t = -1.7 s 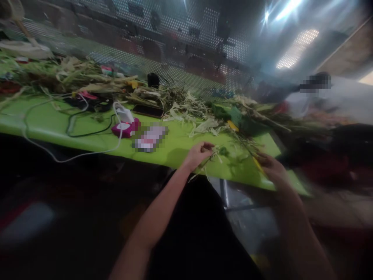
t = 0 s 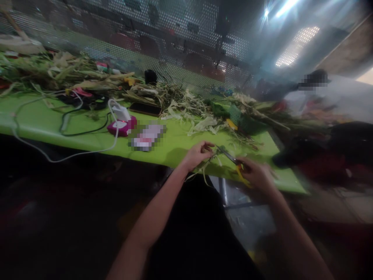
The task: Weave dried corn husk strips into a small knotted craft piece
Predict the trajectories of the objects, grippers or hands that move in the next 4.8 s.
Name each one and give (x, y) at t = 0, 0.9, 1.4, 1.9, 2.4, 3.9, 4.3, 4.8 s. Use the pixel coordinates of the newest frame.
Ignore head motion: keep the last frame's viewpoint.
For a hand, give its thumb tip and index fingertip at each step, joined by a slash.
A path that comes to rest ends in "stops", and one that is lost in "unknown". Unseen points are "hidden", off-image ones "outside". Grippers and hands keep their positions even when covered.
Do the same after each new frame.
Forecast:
yellow-handled scissors: (237, 163) (237, 162) (234, 163) (244, 157) (266, 158) stops
left hand: (214, 154)/(213, 147) (213, 153)/(212, 145) (213, 153)/(213, 146) (213, 152)/(211, 145) (214, 152)/(211, 146) (221, 157)/(216, 155) (221, 151)/(216, 151) (218, 155)/(215, 156)
right hand: (239, 168)/(236, 160) (238, 168)/(238, 160) (235, 167)/(233, 161) (248, 160)/(249, 153) (217, 155)/(216, 156) (224, 151)/(224, 148) (218, 155)/(220, 153) (223, 154)/(222, 153)

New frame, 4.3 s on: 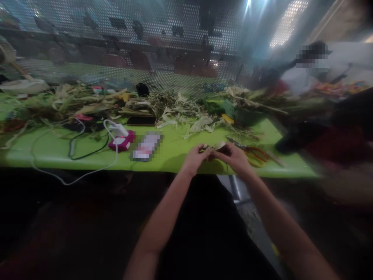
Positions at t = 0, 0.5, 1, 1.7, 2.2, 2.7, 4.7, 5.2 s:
yellow-handled scissors: (249, 151) (249, 151) (249, 151) (249, 151) (242, 147) (245, 148) (227, 166) (234, 161)
left hand: (216, 149)/(212, 149) (213, 153)/(212, 155) (213, 157)/(210, 157) (216, 155)/(214, 154) (211, 150)/(208, 152) (206, 147)/(204, 150) (215, 149)/(212, 151) (209, 144)/(209, 147)
right hand: (214, 153)/(216, 151) (218, 152)/(218, 150) (215, 153)/(217, 153) (221, 149)/(222, 152) (239, 148)/(236, 144) (249, 153)/(250, 144) (228, 173)/(223, 169) (233, 168)/(229, 163)

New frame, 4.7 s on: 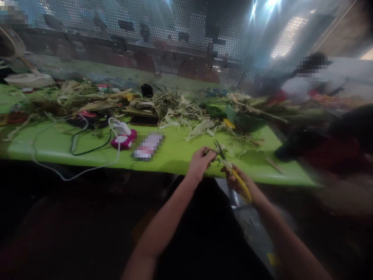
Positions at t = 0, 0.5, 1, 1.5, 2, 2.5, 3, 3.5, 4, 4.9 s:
knotted corn husk piece: (216, 156) (211, 152) (202, 146) (206, 146) (209, 147) (210, 148) (210, 147) (209, 147) (209, 149) (214, 150)
yellow-handled scissors: (230, 169) (236, 165) (248, 170) (225, 176) (224, 174) (224, 175) (224, 175) (230, 172) (244, 157) (251, 161)
left hand: (216, 153)/(214, 155) (210, 148)/(210, 150) (206, 146)/(199, 144) (207, 146)/(199, 146) (210, 149)/(202, 149) (210, 149)/(202, 148) (210, 149)/(202, 148) (209, 147)/(203, 147) (211, 148)/(207, 146) (213, 148)/(210, 147)
right hand: (228, 177)/(223, 172) (233, 172)/(229, 167) (248, 175)/(238, 170) (224, 185)/(219, 176) (222, 182)/(217, 177) (223, 182)/(218, 177) (222, 182)/(219, 177) (226, 177)/(224, 177) (248, 160)/(247, 155) (217, 156)/(217, 157)

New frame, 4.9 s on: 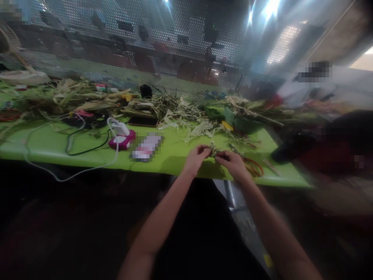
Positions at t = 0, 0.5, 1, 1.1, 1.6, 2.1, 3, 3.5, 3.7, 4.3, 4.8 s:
knotted corn husk piece: (213, 152) (216, 154) (216, 154) (217, 154) (214, 152) (215, 155) (214, 154) (214, 156) (215, 157) (217, 155) (223, 154)
left hand: (212, 149)/(209, 149) (211, 151)/(210, 152) (206, 147)/(208, 148) (207, 147)/(209, 150) (212, 150)/(208, 151) (219, 154)/(215, 153) (216, 151)/(212, 153) (217, 153)/(212, 153) (216, 154)/(212, 154) (224, 166)/(216, 157) (221, 172)/(221, 157)
right hand: (216, 158)/(216, 158) (220, 152)/(221, 155) (220, 152)/(221, 156) (222, 151)/(221, 154) (217, 159)/(218, 159) (222, 159)/(218, 159) (221, 160)/(220, 161) (222, 161)/(221, 163) (223, 160)/(225, 162) (220, 156)/(222, 153) (223, 153)/(223, 154)

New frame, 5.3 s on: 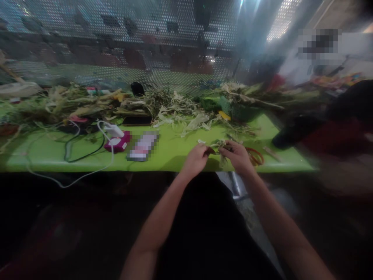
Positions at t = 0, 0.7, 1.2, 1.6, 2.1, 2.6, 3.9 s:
left hand: (208, 154)/(213, 155) (218, 157)/(214, 157) (213, 160)/(210, 156) (206, 163)/(208, 162) (215, 157)/(214, 146) (208, 149)/(211, 146) (219, 149)/(215, 149)
right hand: (218, 149)/(218, 147) (218, 147)/(219, 145) (220, 146)/(223, 146) (219, 146)/(223, 146) (219, 144)/(223, 144) (226, 143)/(226, 135) (221, 147)/(222, 145)

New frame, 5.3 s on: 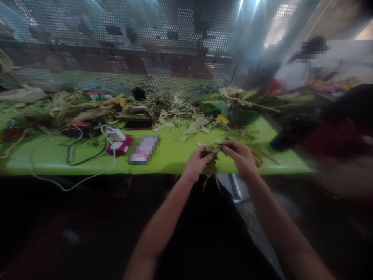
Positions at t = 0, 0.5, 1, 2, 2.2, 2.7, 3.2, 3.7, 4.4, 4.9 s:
knotted corn husk piece: (214, 149) (214, 152) (215, 152) (218, 155) (218, 158) (218, 159) (220, 163) (220, 163) (220, 160) (222, 165)
left hand: (218, 154)/(215, 150) (217, 152)/(214, 151) (217, 153)/(214, 153) (220, 157)/(214, 155) (221, 161)/(215, 158) (221, 160)/(216, 158) (223, 166)/(217, 162) (221, 165)/(216, 162) (223, 161)/(219, 159) (223, 167)/(219, 164)
right hand: (222, 148)/(221, 145) (218, 150)/(221, 149) (220, 151)/(220, 150) (221, 154)/(222, 154) (222, 157)/(223, 157) (221, 158)/(222, 157) (223, 162)/(224, 162) (223, 162)/(225, 162) (224, 160)/(224, 160) (226, 164)/(228, 165)

